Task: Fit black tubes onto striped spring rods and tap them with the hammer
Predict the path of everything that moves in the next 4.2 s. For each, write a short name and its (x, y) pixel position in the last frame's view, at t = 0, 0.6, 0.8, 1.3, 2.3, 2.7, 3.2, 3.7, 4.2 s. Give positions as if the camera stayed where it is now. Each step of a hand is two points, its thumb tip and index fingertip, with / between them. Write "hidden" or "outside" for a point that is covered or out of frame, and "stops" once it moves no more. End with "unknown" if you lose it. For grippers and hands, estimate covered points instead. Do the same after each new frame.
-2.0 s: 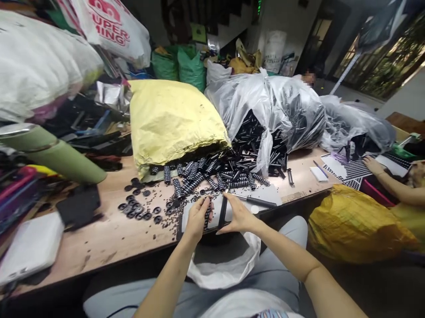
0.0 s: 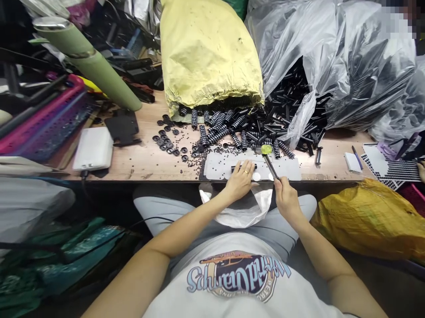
hammer with yellow-green head: (273, 170) (267, 168) (247, 177) (270, 165) (273, 170) stops
black tube: hidden hidden hidden hidden (239, 173) (229, 174) (230, 172) stops
striped spring rod: hidden hidden hidden hidden hidden hidden (216, 147) (229, 160) (229, 164)
left hand: (254, 180)/(254, 164) (259, 184)/(258, 165) (254, 177)/(257, 163) (248, 196)/(256, 192) (237, 160)/(238, 162) (227, 132)/(228, 133) (224, 144)/(222, 142) (233, 160)/(232, 153) (233, 160)/(232, 153)
right hand: (274, 182)/(272, 185) (268, 179)/(267, 181) (254, 184)/(256, 187) (263, 151)/(265, 149) (231, 187)/(235, 157) (222, 188)/(229, 161) stops

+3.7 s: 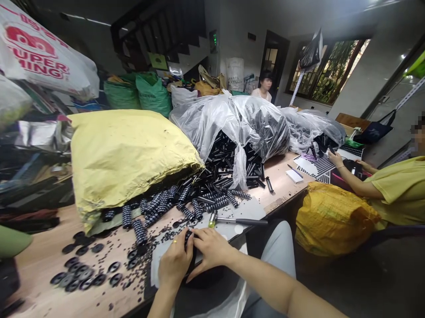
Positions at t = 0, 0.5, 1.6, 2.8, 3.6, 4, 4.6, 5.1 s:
hammer with yellow-green head: (237, 221) (237, 221) (237, 221) (220, 218) (231, 218) (238, 226) stops
black tube: (192, 252) (192, 251) (191, 243) (200, 237) hidden hidden hidden hidden
striped spring rod: (187, 240) (188, 245) (187, 249) (200, 240) hidden hidden hidden hidden
black tube: hidden hidden hidden hidden hidden (197, 207) (204, 233) (199, 245)
striped spring rod: hidden hidden hidden hidden hidden (173, 218) (193, 245) (191, 249)
left hand: (191, 238)/(189, 229) (192, 237)/(189, 229) (185, 225)/(193, 228) (219, 241)/(211, 224) (188, 207)/(182, 206) (186, 215)/(178, 210) (195, 226)/(197, 226) (188, 227)/(197, 226)
right hand: (186, 285)/(187, 239) (188, 284)/(187, 239) (191, 270)/(182, 226) (221, 227)/(225, 233) (220, 209)/(221, 205) (200, 215)/(202, 216) (206, 250)/(195, 216) (199, 279)/(194, 221)

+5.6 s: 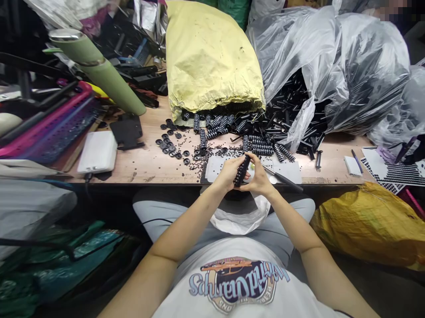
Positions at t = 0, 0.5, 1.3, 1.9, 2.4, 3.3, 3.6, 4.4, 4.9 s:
hammer with yellow-green head: (279, 177) (279, 177) (263, 170) (271, 168) (279, 169) (283, 171) stops
black tube: (244, 170) (243, 171) (241, 166) (251, 177) hidden hidden hidden hidden hidden
black tube: hidden hidden hidden hidden hidden (262, 165) (257, 170) (242, 171) (247, 167)
left hand: (246, 154)/(247, 162) (246, 163)/(248, 159) (245, 173)/(246, 162) (247, 176)/(252, 176) (238, 141)/(239, 141) (249, 172)/(253, 170) (246, 143)/(244, 136) (242, 154)/(245, 160) (248, 167)/(249, 159)
right hand: (236, 187)/(247, 152) (235, 184)/(246, 156) (262, 171)/(262, 177) (269, 168)/(272, 173) (262, 162)/(263, 161) (277, 155)/(252, 167) (246, 179)/(260, 159) (234, 192)/(243, 152) (238, 179)/(246, 154)

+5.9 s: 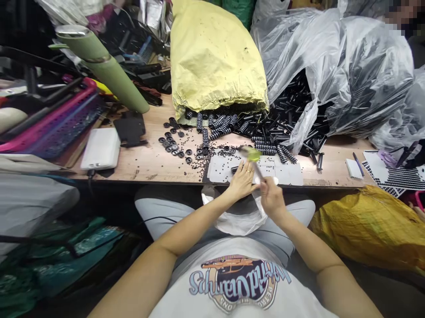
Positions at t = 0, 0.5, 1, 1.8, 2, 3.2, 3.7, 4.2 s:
hammer with yellow-green head: (259, 174) (265, 167) (271, 172) stops
black tube: (238, 169) (249, 187) hidden hidden hidden hidden hidden hidden
striped spring rod: (237, 171) (247, 187) hidden hidden hidden hidden hidden hidden
black tube: hidden hidden hidden (249, 161) (248, 163) (252, 177) (241, 174) (236, 173)
striped spring rod: hidden hidden hidden (245, 153) (243, 155) (234, 168) (237, 175) (234, 174)
left hand: (257, 180)/(255, 163) (228, 145)/(227, 145) unknown
right hand: (259, 182)/(258, 184) (269, 174)/(272, 176) (272, 144)/(272, 142) (256, 166)/(255, 151) (246, 175)/(252, 147) (244, 195)/(255, 161) (235, 193)/(244, 155) (230, 185)/(237, 155)

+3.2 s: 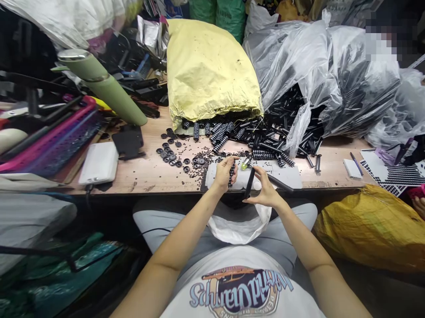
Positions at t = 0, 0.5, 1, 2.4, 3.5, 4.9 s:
hammer with yellow-green head: (270, 177) (270, 177) (270, 177) (236, 183) (256, 179) (256, 179)
black tube: (250, 183) (239, 180) (234, 179) hidden hidden hidden
black tube: hidden hidden hidden hidden (227, 139) (238, 179)
striped spring rod: hidden hidden hidden hidden (211, 145) (234, 181)
left hand: (234, 155)/(238, 159) (240, 158)/(241, 171) (238, 164)/(240, 167) (247, 179)/(248, 164) (222, 144)/(218, 145) (240, 161)/(242, 168)
right hand: (243, 201)/(252, 166) (234, 199)/(241, 161) (229, 191)/(234, 161) (242, 185)/(246, 189) (231, 142)/(232, 146) (230, 197)/(240, 159)

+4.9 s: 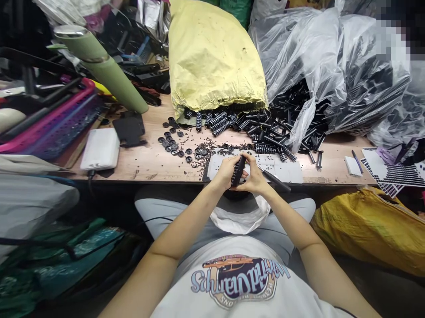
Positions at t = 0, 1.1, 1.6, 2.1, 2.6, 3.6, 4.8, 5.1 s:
hammer with yellow-green head: (268, 174) (259, 158) (250, 159) (262, 169) stops
black tube: (240, 170) (240, 162) (246, 179) hidden hidden hidden hidden hidden
striped spring rod: (236, 172) (238, 165) (246, 182) hidden hidden hidden hidden hidden
black tube: hidden hidden hidden hidden hidden (258, 132) (238, 172) (233, 171)
striped spring rod: hidden hidden hidden hidden (227, 152) (227, 149) (234, 175) (229, 174)
left hand: (242, 153)/(245, 160) (247, 175)/(245, 161) (241, 162)/(241, 162) unknown
right hand: (232, 188)/(242, 151) (259, 170)/(257, 174) (253, 164)/(256, 169) (247, 132)/(256, 125) (258, 130)/(257, 130) (252, 141)/(250, 139) (236, 188)/(239, 153) (227, 188)/(233, 153)

